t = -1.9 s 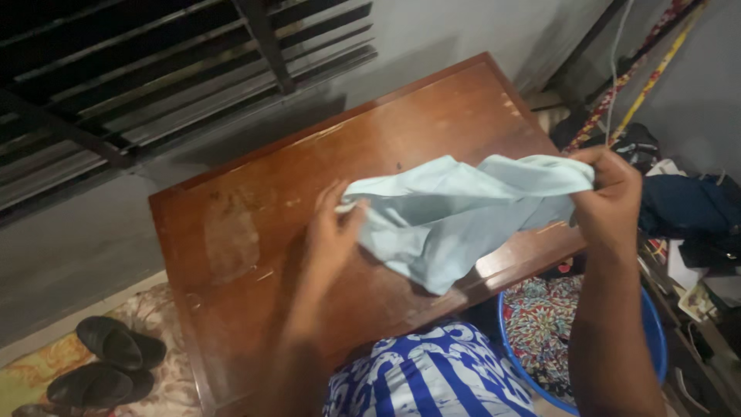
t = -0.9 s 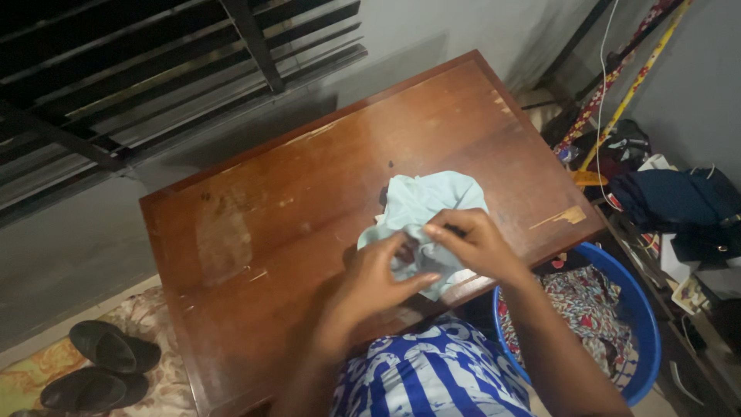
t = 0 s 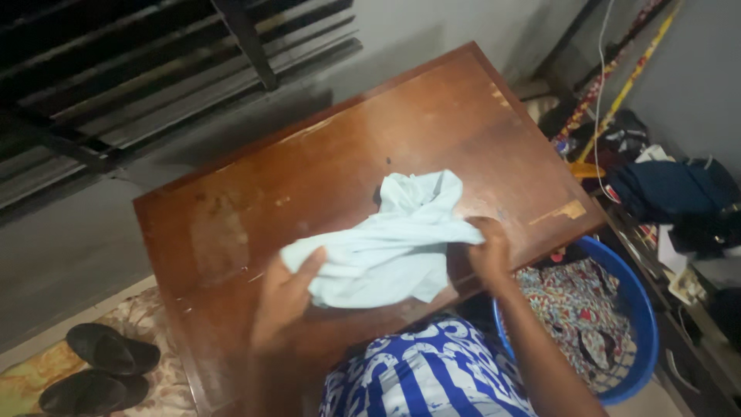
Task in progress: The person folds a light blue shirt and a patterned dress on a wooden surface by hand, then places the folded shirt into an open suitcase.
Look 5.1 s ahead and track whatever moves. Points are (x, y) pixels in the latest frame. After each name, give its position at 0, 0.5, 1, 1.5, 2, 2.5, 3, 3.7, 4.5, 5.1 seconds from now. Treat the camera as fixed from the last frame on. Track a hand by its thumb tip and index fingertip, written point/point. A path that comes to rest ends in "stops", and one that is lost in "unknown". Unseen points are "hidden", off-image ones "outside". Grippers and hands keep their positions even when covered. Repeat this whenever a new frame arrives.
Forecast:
light blue sleeveless shirt: (391, 246) (411, 220) (382, 172) (399, 184) (373, 198) (388, 199) (385, 208) (378, 215) (378, 212) (390, 211)
left hand: (321, 255)/(332, 246) (222, 263)/(233, 240) (206, 114)/(200, 111) (234, 263)/(240, 255) (352, 307)/(350, 319) (290, 287)/(277, 290) (280, 339)/(272, 326) (249, 328)/(235, 333) (253, 222)/(234, 217) (304, 236)/(293, 232)
right hand: (474, 241)/(468, 219) (615, 160)/(621, 142) (583, 43)/(569, 31) (625, 151)/(590, 150) (537, 223)/(523, 225) (515, 225)/(529, 219) (454, 262)/(473, 234) (451, 269)/(469, 242) (435, 255)/(449, 224) (430, 256)/(442, 229)

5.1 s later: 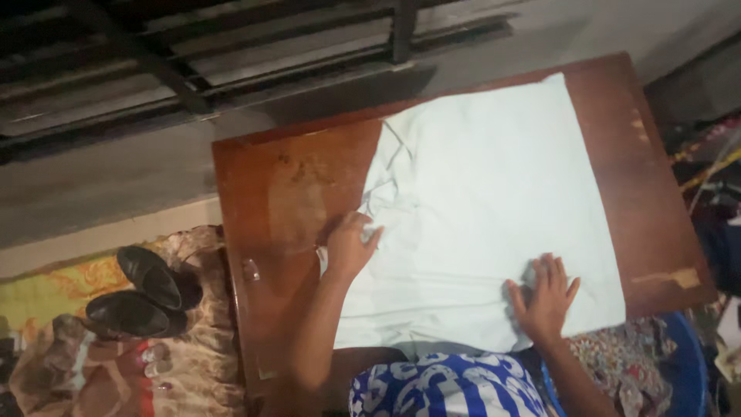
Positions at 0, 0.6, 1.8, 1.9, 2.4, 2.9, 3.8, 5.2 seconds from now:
light blue sleeveless shirt: (480, 226) (453, 227) (443, 227) (442, 223) (442, 234) (423, 240) (436, 230) (428, 211)
left hand: (382, 229)/(371, 221) (332, 187)/(333, 174) (387, 293)/(365, 259) (385, 291)/(362, 257) (369, 301)/(335, 271) (386, 333)/(354, 297) (314, 351)/(304, 350) (298, 297)/(286, 281)
right hand: (507, 282)/(528, 257) (387, 282)/(390, 251) (474, 254)/(497, 226) (472, 251)/(495, 221) (471, 273)/(497, 245) (508, 308)/(537, 285) (593, 327)/(546, 306) (609, 260)/(589, 249)

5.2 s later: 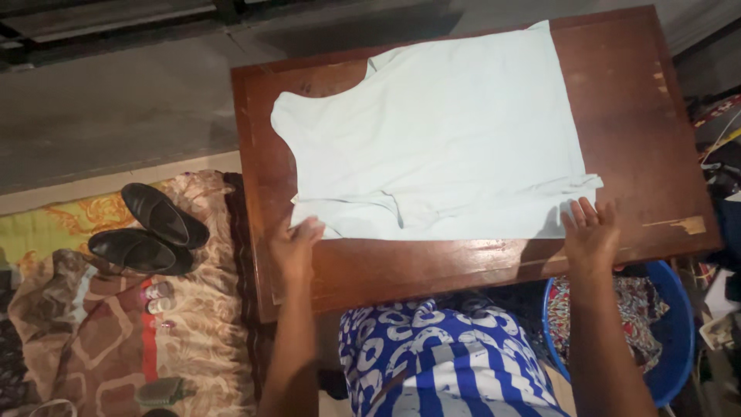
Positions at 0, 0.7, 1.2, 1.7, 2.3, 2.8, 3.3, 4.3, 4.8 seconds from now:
light blue sleeveless shirt: (440, 148) (438, 150) (437, 156) (435, 161) (428, 163) (428, 162) (421, 163) (442, 153) (440, 145)
left hand: (306, 222)/(295, 208) (296, 209)/(290, 212) (293, 224)/(291, 223) (299, 280)/(302, 272) (291, 273)/(291, 273) (287, 271)/(289, 266) (277, 245)/(273, 238) (407, 235)/(394, 212) (424, 202)/(427, 192)
right hand: (612, 206)/(593, 200) (497, 225)/(512, 199) (437, 221)/(432, 210) (465, 262)/(457, 246) (447, 278)/(441, 261) (426, 269)/(432, 262) (416, 219)/(426, 208) (529, 227)/(532, 207) (597, 219)/(604, 196)

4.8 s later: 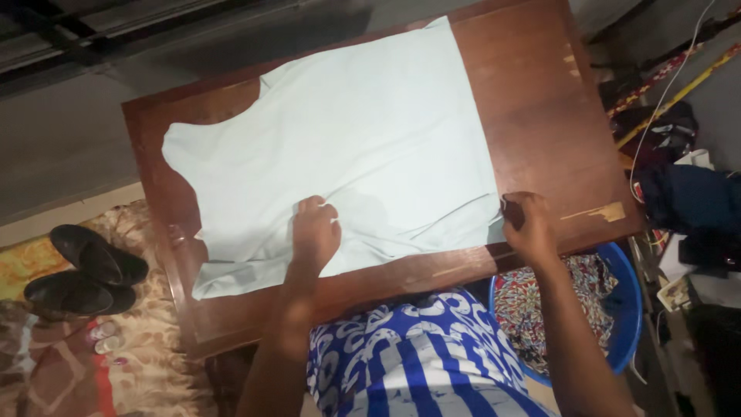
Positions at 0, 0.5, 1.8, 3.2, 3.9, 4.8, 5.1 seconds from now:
light blue sleeveless shirt: (342, 164) (348, 162) (348, 162) (342, 161) (358, 170) (380, 166) (386, 165)
left hand: (335, 223)/(335, 213) (336, 227)/(334, 223) (323, 217)/(314, 212) (314, 228)/(300, 230) (332, 258)/(314, 253) (289, 270)/(261, 256) (355, 261)/(313, 244)
right hand: (506, 220)/(509, 197) (503, 221)/(509, 220) (490, 181)/(498, 175) (486, 178)/(494, 175) (525, 203)/(529, 201) (472, 202)/(497, 160) (471, 200)/(492, 161)

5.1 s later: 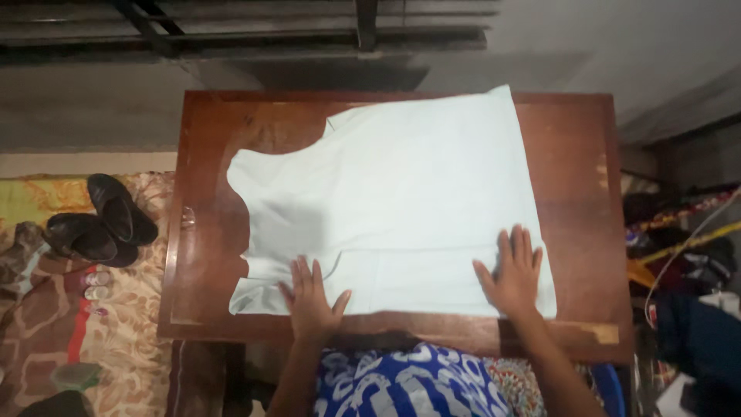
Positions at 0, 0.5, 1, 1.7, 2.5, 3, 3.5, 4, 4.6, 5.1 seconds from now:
light blue sleeveless shirt: (396, 214) (396, 214) (400, 206) (411, 197) (394, 247) (387, 250) (381, 250) (369, 257) (372, 258) (383, 253)
left hand: (348, 290)/(315, 262) (318, 236)/(309, 227) (362, 133)/(360, 143) (379, 136)/(373, 128) (353, 235)/(357, 221) (301, 182)/(292, 172) (270, 166)/(276, 162) (243, 175)/(241, 158) (227, 191)/(230, 186) (299, 205)/(274, 178)
right hand: (475, 266)/(506, 234) (500, 254)/(530, 230) (490, 143)/(517, 119) (524, 141)/(526, 132) (530, 243)/(527, 234) (479, 247)/(491, 226) (338, 242)/(330, 216) (340, 241)/(330, 224) (341, 247)/(329, 230) (378, 223)/(389, 190)

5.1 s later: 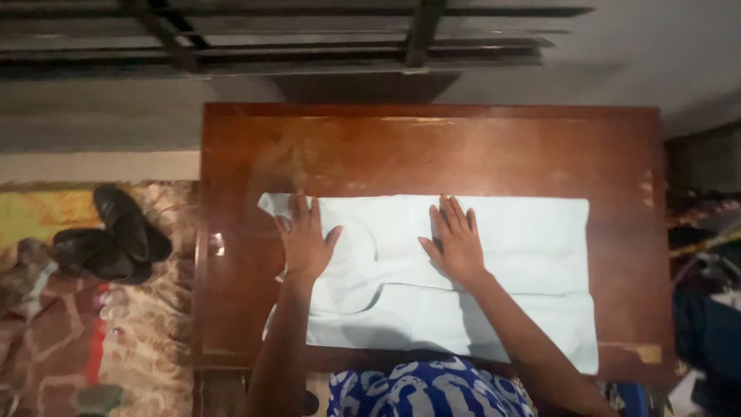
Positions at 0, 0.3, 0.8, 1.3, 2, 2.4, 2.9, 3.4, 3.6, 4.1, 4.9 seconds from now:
light blue sleeveless shirt: (434, 276) (440, 276) (441, 269) (457, 283) (457, 286) (451, 283) (443, 283) (439, 280) (442, 283) (438, 287) (433, 285)
left hand: (340, 226)/(313, 197) (392, 253)/(382, 234) (446, 252)/(446, 249) (451, 290)/(451, 284) (394, 259)/(379, 244) (288, 207)/(282, 219) (287, 181)/(291, 188) (285, 191)/(282, 185) (298, 201)/(283, 188) (273, 271)/(270, 265) (284, 303)/(283, 300)
right hand: (424, 242)/(435, 209) (527, 255)/(543, 233) (581, 258)/(579, 249) (603, 293)/(600, 287) (578, 304)/(592, 295) (452, 297)/(454, 276) (386, 285)/(382, 267) (386, 284)/(384, 268) (383, 284)/(386, 268) (389, 287)/(393, 269) (343, 326)/(337, 296)

